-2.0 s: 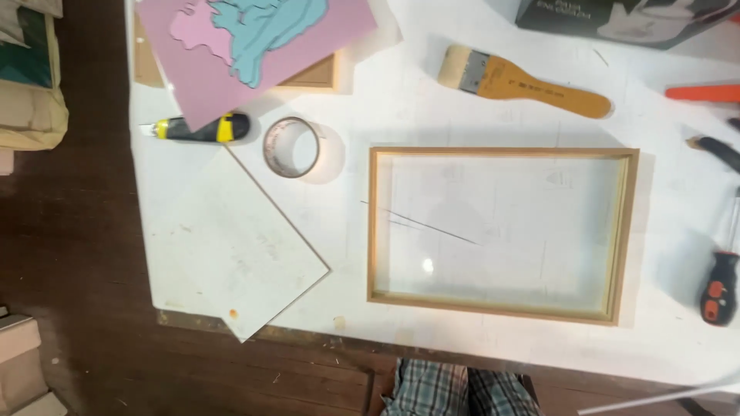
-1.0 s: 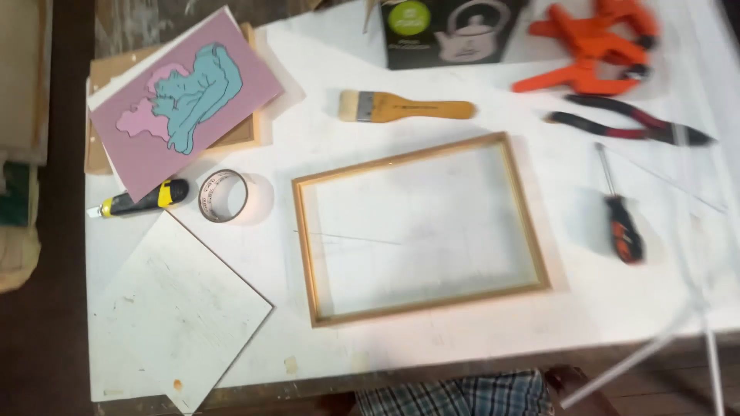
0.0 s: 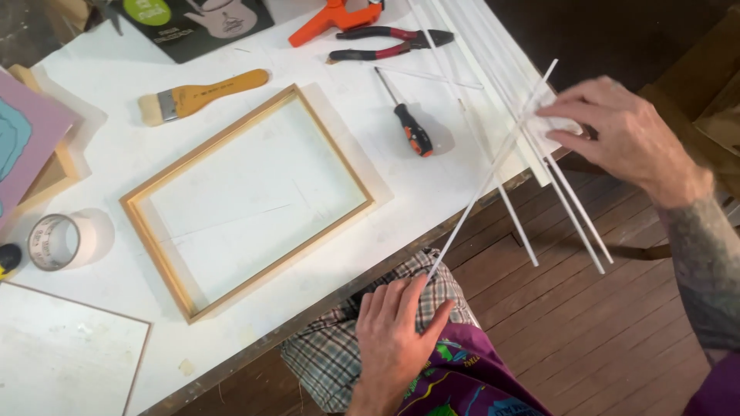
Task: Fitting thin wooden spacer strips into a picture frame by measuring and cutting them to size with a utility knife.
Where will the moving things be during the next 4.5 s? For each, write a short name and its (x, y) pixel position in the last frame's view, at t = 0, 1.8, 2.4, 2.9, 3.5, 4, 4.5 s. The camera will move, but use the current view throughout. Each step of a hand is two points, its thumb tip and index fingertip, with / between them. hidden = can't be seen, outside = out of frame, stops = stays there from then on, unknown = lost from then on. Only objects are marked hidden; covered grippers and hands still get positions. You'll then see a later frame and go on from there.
wooden picture frame: (246, 199) (246, 199) (246, 199) (241, 194) (227, 198) (237, 218) (245, 216)
thin white spacer strip: (493, 169) hidden (356, 224) (362, 148) (359, 172) (364, 155) (391, 157)
left hand: (449, 299)/(423, 280) (191, 314)/(155, 293) (188, 305)/(160, 293) (215, 306)/(150, 264) (198, 308)/(118, 267) (163, 287)/(122, 274) (123, 301)/(107, 279)

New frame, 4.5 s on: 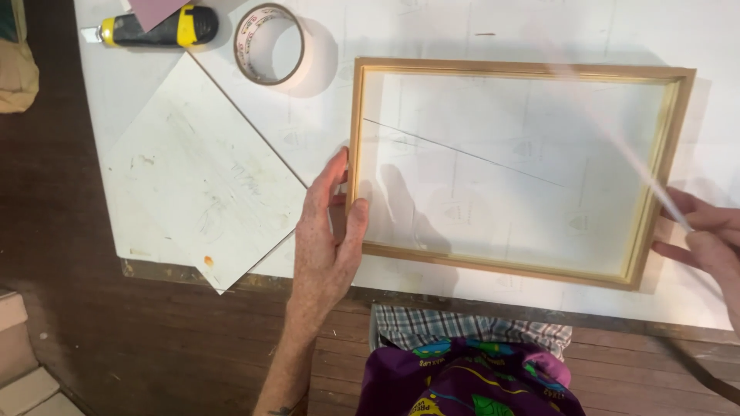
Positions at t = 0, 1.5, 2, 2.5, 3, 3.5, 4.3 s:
wooden picture frame: (515, 170) (489, 166) (489, 166) (489, 166) (511, 170) (520, 171) (520, 169)
thin white spacer strip: (634, 162) (524, 271) (514, 272) (508, 276) (681, 107) (737, 182) outside
left hand: (360, 203)/(340, 154) (378, 259)/(363, 224) (378, 253)/(367, 225) (379, 255)/(369, 245) (370, 190)/(337, 141) (370, 195)/(344, 155) (375, 201)/(345, 162)
right hand: (699, 235)/(682, 222) (615, 294)/(598, 276) (596, 295)/(590, 291) (611, 323)/(574, 285) (651, 221)/(657, 173) (693, 229)/(698, 183) (694, 235)/(698, 190)

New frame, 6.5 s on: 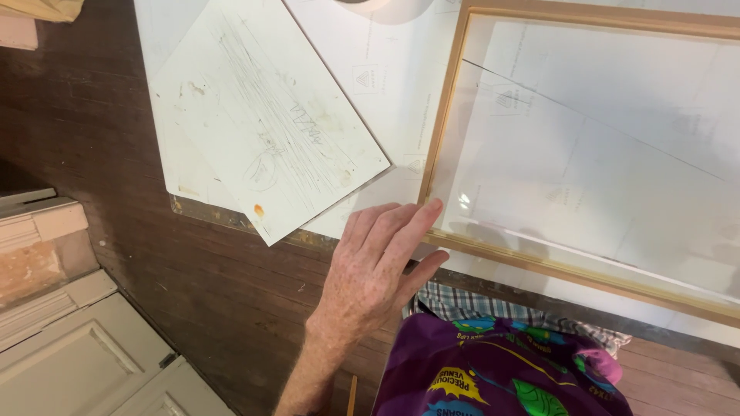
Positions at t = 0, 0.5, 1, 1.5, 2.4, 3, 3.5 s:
thin white spacer strip: hidden (613, 276) (602, 290) (643, 285) (704, 286) (689, 283) (697, 285)
left hand: (445, 247)/(435, 208) (453, 253)/(437, 204) (445, 241)/(431, 210) (494, 249)/(519, 242) (541, 250)/(549, 236) outside outside

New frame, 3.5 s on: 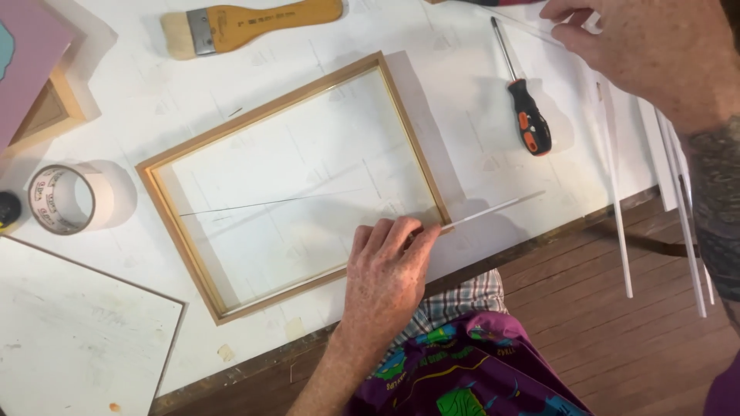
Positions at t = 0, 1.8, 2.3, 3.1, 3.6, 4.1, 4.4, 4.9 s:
thin white spacer strip: (387, 251) (368, 257) (362, 257) (378, 247) stops
yellow and black utility knife: (7, 211) (4, 207) (158, 241) (526, 324) (501, 324) (501, 327) (499, 326) (532, 323)
left hand: (421, 243)/(432, 230) (361, 248)/(372, 248) (423, 243)/(433, 238) (425, 228)/(427, 220) (417, 222)/(427, 221) (418, 224)/(430, 219) stops
right hand: (596, 43)/(564, 12) (2, 232)/outside unknown

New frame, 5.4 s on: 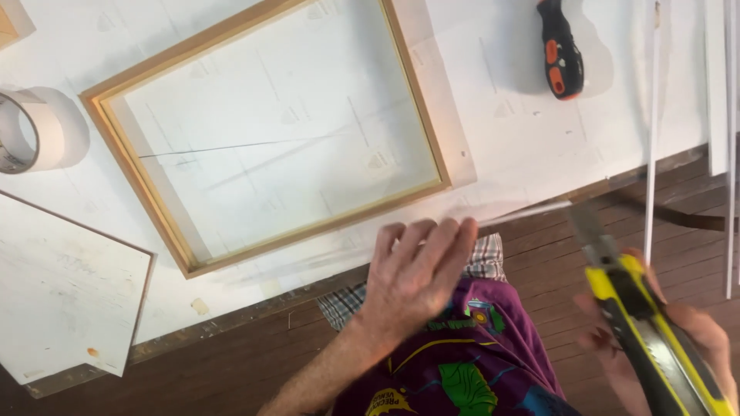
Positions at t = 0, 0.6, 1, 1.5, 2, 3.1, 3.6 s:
thin white spacer strip: (399, 242) (392, 239) (392, 241) (393, 241) (392, 241) (390, 240) (354, 254)
yellow and black utility knife: (647, 341) (520, 281) (506, 269) (500, 268) (499, 268) (501, 268) (537, 230)
left hand: (465, 235)/(467, 224) (458, 217)/(459, 204) (456, 217)/(459, 205) (454, 219)/(462, 209) (450, 218)/(450, 215) (458, 214)/(453, 215) (461, 219)/(461, 222)
right hand: (671, 303)/(619, 259) (506, 304)/(528, 252) (500, 298)/(512, 248) (498, 302)/(505, 251) (494, 302)/(500, 255) (492, 300)/(507, 246) (509, 252)/(544, 211)

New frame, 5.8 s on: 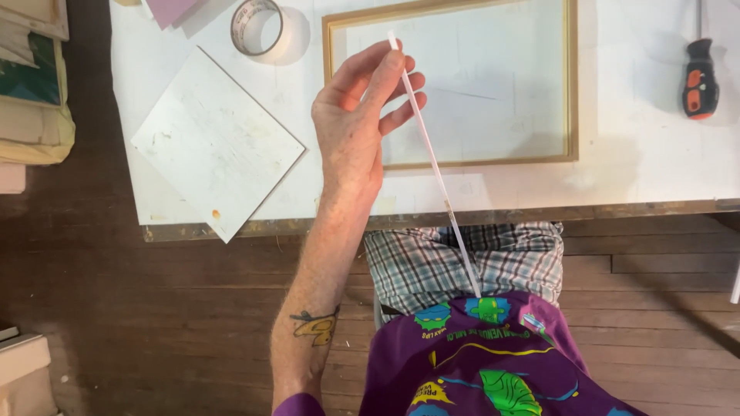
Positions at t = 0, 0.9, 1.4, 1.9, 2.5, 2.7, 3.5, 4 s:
thin white spacer strip: (436, 168) (412, 172) (410, 193) (385, 216) (372, 222) (397, 235) (413, 236) (411, 228)
yellow and black utility knife: hidden (592, 207) (619, 184) (602, 210) (573, 210) (554, 232) (553, 256) (554, 271)
left hand: (397, 57)/(401, 50) (265, 131)/(266, 119) (238, 197)/(186, 192) (384, 206)/(367, 186) (472, 222)/(478, 208) (457, 229)/(471, 221) (487, 242)/(497, 232) (500, 246)/(512, 236)
right hand: (675, 33)/(700, 24) (534, 232)/(557, 211) (548, 196)/(563, 195) (533, 219)/(552, 208) (565, 225)/(558, 203) (538, 247)/(524, 262) (502, 268)/(511, 242) (516, 280)/(520, 248)

